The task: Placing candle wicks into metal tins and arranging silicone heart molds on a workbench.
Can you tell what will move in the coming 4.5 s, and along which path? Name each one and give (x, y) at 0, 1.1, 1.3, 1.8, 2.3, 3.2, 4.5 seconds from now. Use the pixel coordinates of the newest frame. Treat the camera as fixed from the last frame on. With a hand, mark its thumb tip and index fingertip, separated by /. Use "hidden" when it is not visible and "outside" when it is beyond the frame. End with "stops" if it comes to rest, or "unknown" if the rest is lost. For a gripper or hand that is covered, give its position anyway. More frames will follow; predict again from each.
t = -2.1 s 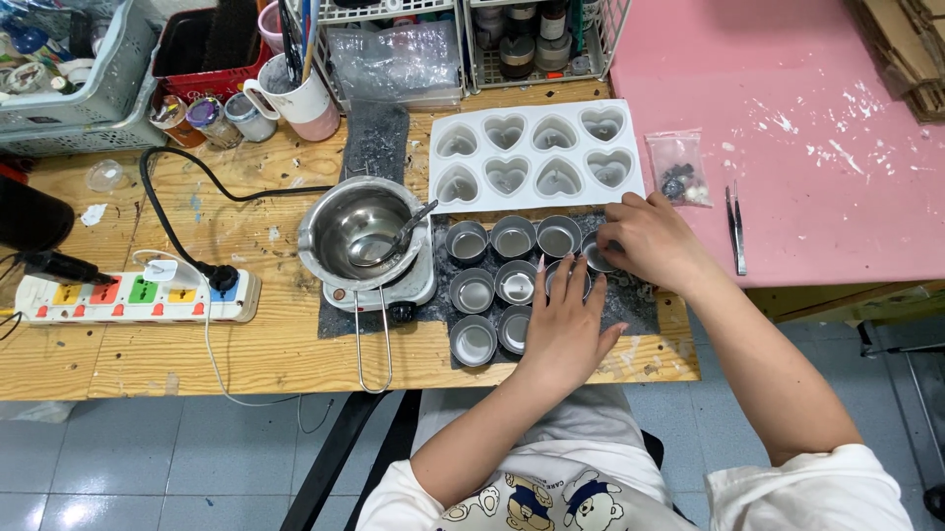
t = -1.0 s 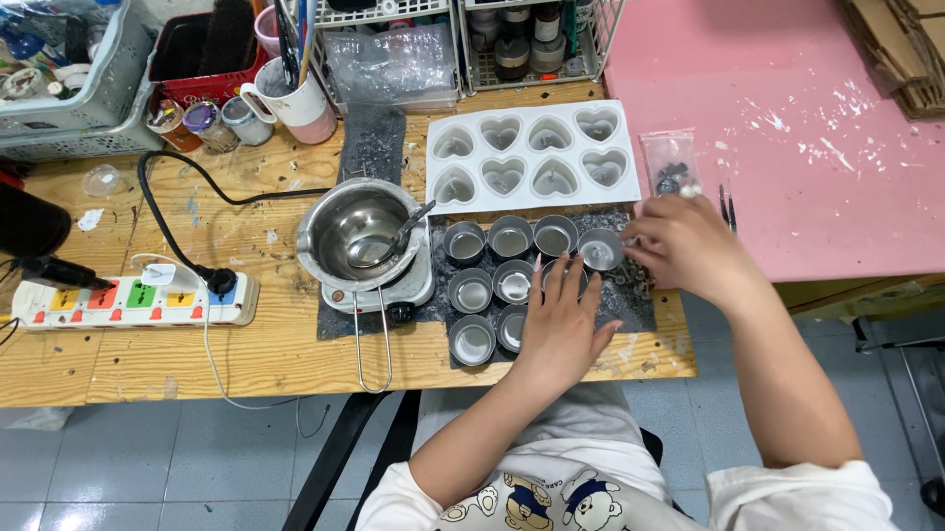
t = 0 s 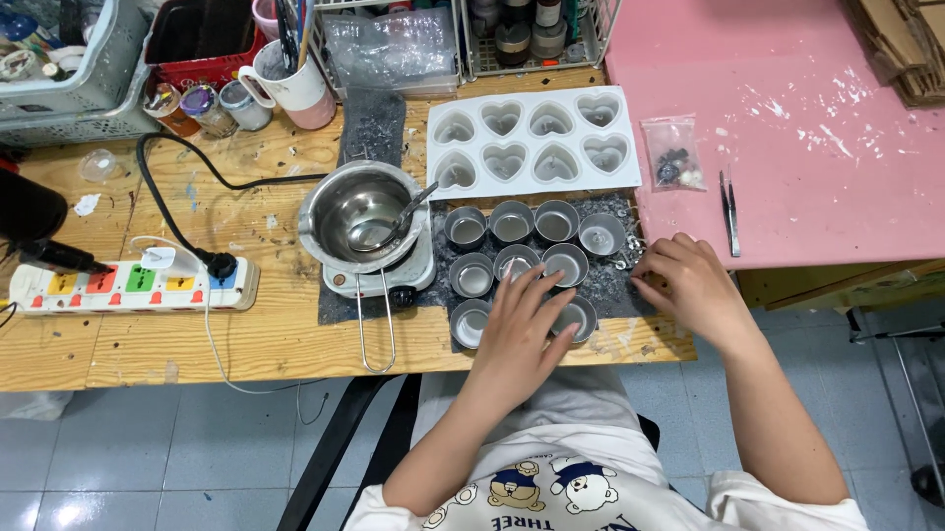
short candle wick with metal tab: (635, 276) (470, 322) (466, 322) stops
short candle wick with metal tab: hidden hidden hidden hidden hidden (645, 268) (572, 358)
left hand: (574, 330)/(570, 293) (487, 352)/(455, 314) (488, 351)/(457, 313) (485, 351)/(456, 313) (489, 352)/(465, 316) (515, 348)/(504, 317) (562, 370)/(559, 353)
right hand: (638, 287)/(642, 275) (485, 329)/(480, 317) (480, 328)/(478, 319) (482, 330)/(484, 320) (497, 319)/(490, 306) (647, 284)/(652, 259) (584, 368)/(586, 353)

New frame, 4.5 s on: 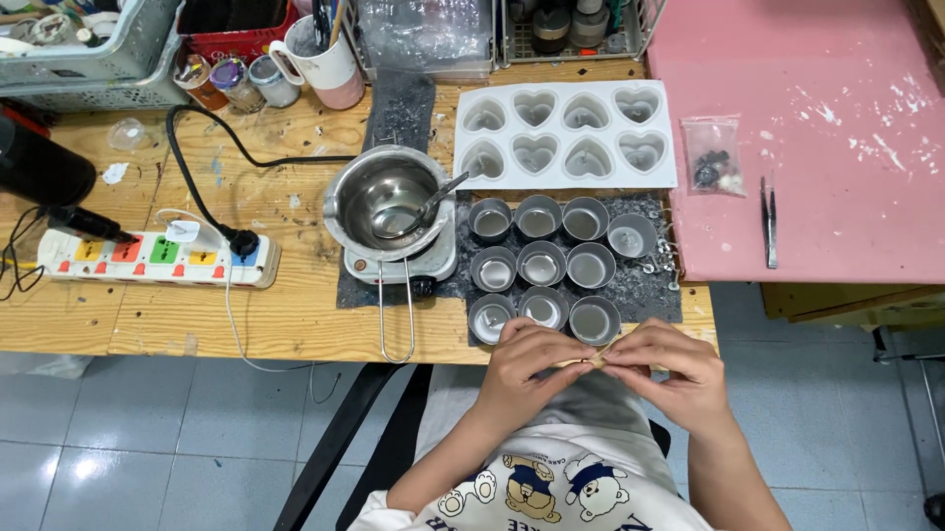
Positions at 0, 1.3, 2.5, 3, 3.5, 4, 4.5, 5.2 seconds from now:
short candle wick with metal tab: (598, 360) (598, 324) (543, 316) stops
left hand: (588, 371)/(587, 354) (588, 358)/(578, 313) (552, 350)/(534, 310) (550, 344)/(532, 308) (553, 349)/(536, 311) (556, 348)/(542, 313) (557, 346)/(542, 309) (701, 407)/(687, 338)
right hand: (610, 370)/(613, 356) (619, 342)/(605, 324) (567, 325)/(551, 309) (567, 324)/(549, 307) (563, 321)/(561, 308) (697, 282)/(703, 266) (681, 286)/(685, 271) (680, 299)/(681, 286)

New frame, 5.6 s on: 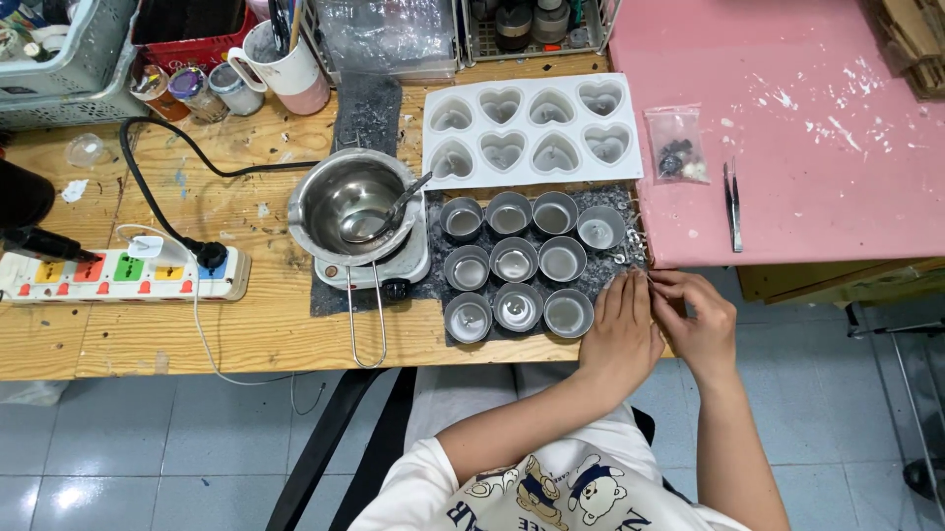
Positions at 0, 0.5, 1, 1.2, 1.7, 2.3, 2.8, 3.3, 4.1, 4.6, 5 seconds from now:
short candle wick with metal tab: (650, 277) (655, 282) (662, 301) (646, 316) (604, 316) (601, 298) (560, 268) stops
short candle wick with metal tab: hidden hidden hidden hidden hidden hidden hidden hidden hidden (643, 261) (649, 280)
left hand: (654, 328)/(636, 274) (652, 325)/(640, 273) (664, 336)/(641, 281) (643, 336)/(642, 299) (593, 329)/(599, 306) (572, 322)/(567, 288) (545, 326)/(558, 296) (543, 324)/(556, 295) (562, 301)/(559, 267) (572, 304)/(571, 265) (633, 338)/(624, 285)
right hand: (654, 293)/(661, 285) (661, 292)/(669, 290) (673, 310)/(679, 301) (662, 321)/(667, 312) (623, 318)/(621, 303) (612, 309)/(609, 292) (583, 278)/(568, 262) (582, 275)/(567, 260) (667, 263)/(670, 249) (649, 271)/(655, 260) (654, 288)/(657, 277)

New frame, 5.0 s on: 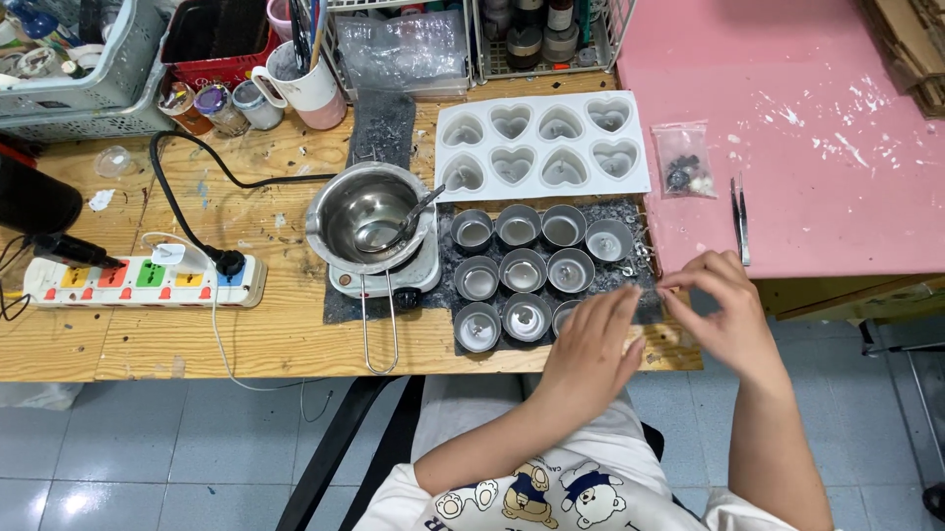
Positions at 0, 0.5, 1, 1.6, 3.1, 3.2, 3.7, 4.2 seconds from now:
short candle wick with metal tab: (657, 286) (603, 324) (534, 280) (528, 276) stops
short candle wick with metal tab: hidden hidden hidden hidden (643, 259) (645, 256) (610, 304) (591, 347)
left hand: (641, 343)/(632, 290) (593, 342)/(593, 320) (524, 323)/(516, 292) (526, 324)/(519, 297) (609, 348)/(608, 318) (620, 354)/(621, 324) (604, 330)/(608, 296) (579, 358)/(585, 337)
right hand: (662, 295)/(665, 284) (626, 333)/(618, 314) (545, 287)/(546, 277) (534, 285)/(535, 275) (649, 270)/(652, 257) (651, 268)/(655, 256) (626, 314)/(625, 302) (607, 350)/(605, 342)

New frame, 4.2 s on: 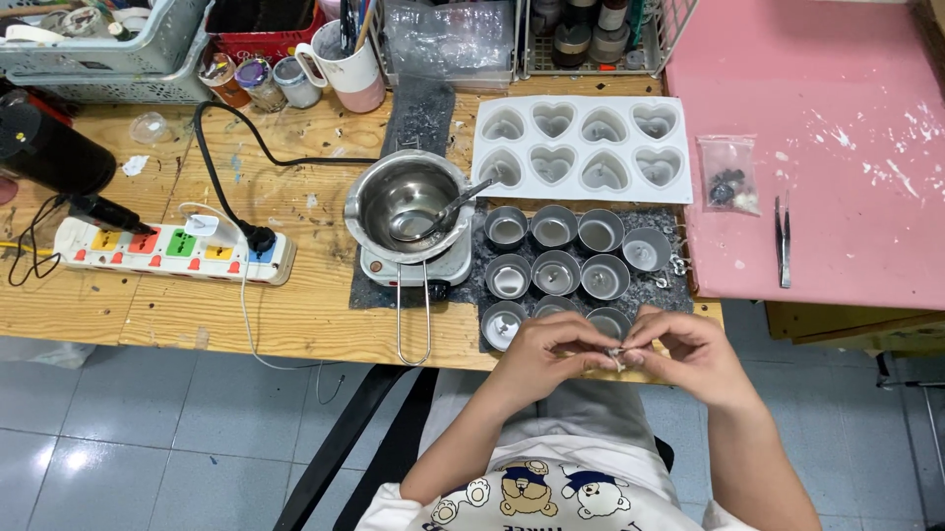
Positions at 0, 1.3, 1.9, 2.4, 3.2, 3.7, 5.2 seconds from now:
short candle wick with metal tab: (620, 353) (592, 227) (595, 228) stops
short candle wick with metal tab: (614, 355) (552, 328) (554, 327) (586, 336) (615, 344) (606, 332) (601, 334)
left hand: (606, 363)/(613, 342) (552, 333)/(547, 321) (554, 331)/(550, 319) (579, 342)/(579, 329) (602, 355)/(600, 329) (578, 344)/(576, 315) (604, 364)/(598, 315)
right hand: (634, 357)/(632, 348) (601, 236)/(599, 227) (604, 235)/(601, 225) (605, 348)/(596, 323) (624, 352)/(623, 335) (615, 347)/(616, 332) (669, 298)/(675, 278)

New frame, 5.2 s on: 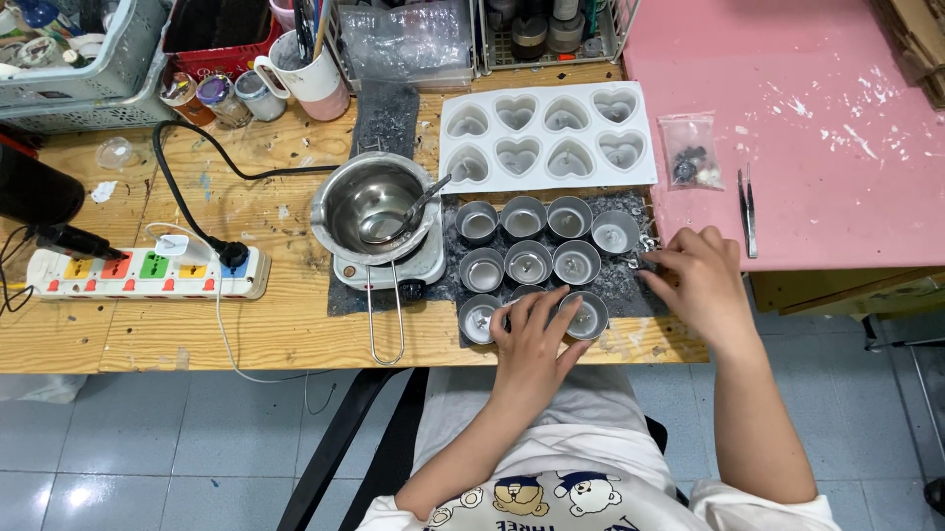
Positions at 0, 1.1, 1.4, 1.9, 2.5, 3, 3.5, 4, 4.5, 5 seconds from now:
short candle wick with metal tab: (639, 264) (589, 340) (574, 335) (550, 325) (493, 267) (483, 274) stops
left hand: (585, 349)/(576, 301) (571, 342)/(575, 336) (568, 348)/(564, 336) (550, 334)/(544, 322) (493, 317)/(475, 288) (511, 331)/(492, 295) (517, 335)/(499, 298) (520, 335)/(500, 297) (520, 334)/(499, 295) (538, 329)/(507, 279)
right hand: (645, 278)/(649, 258) (584, 351)/(588, 336) (588, 348)/(580, 325) (559, 334)/(556, 319) (510, 272)/(508, 265) (495, 278)/(490, 269) (498, 279)/(495, 273) (494, 279)/(494, 272) (494, 278)/(496, 271) (641, 234)/(643, 210)

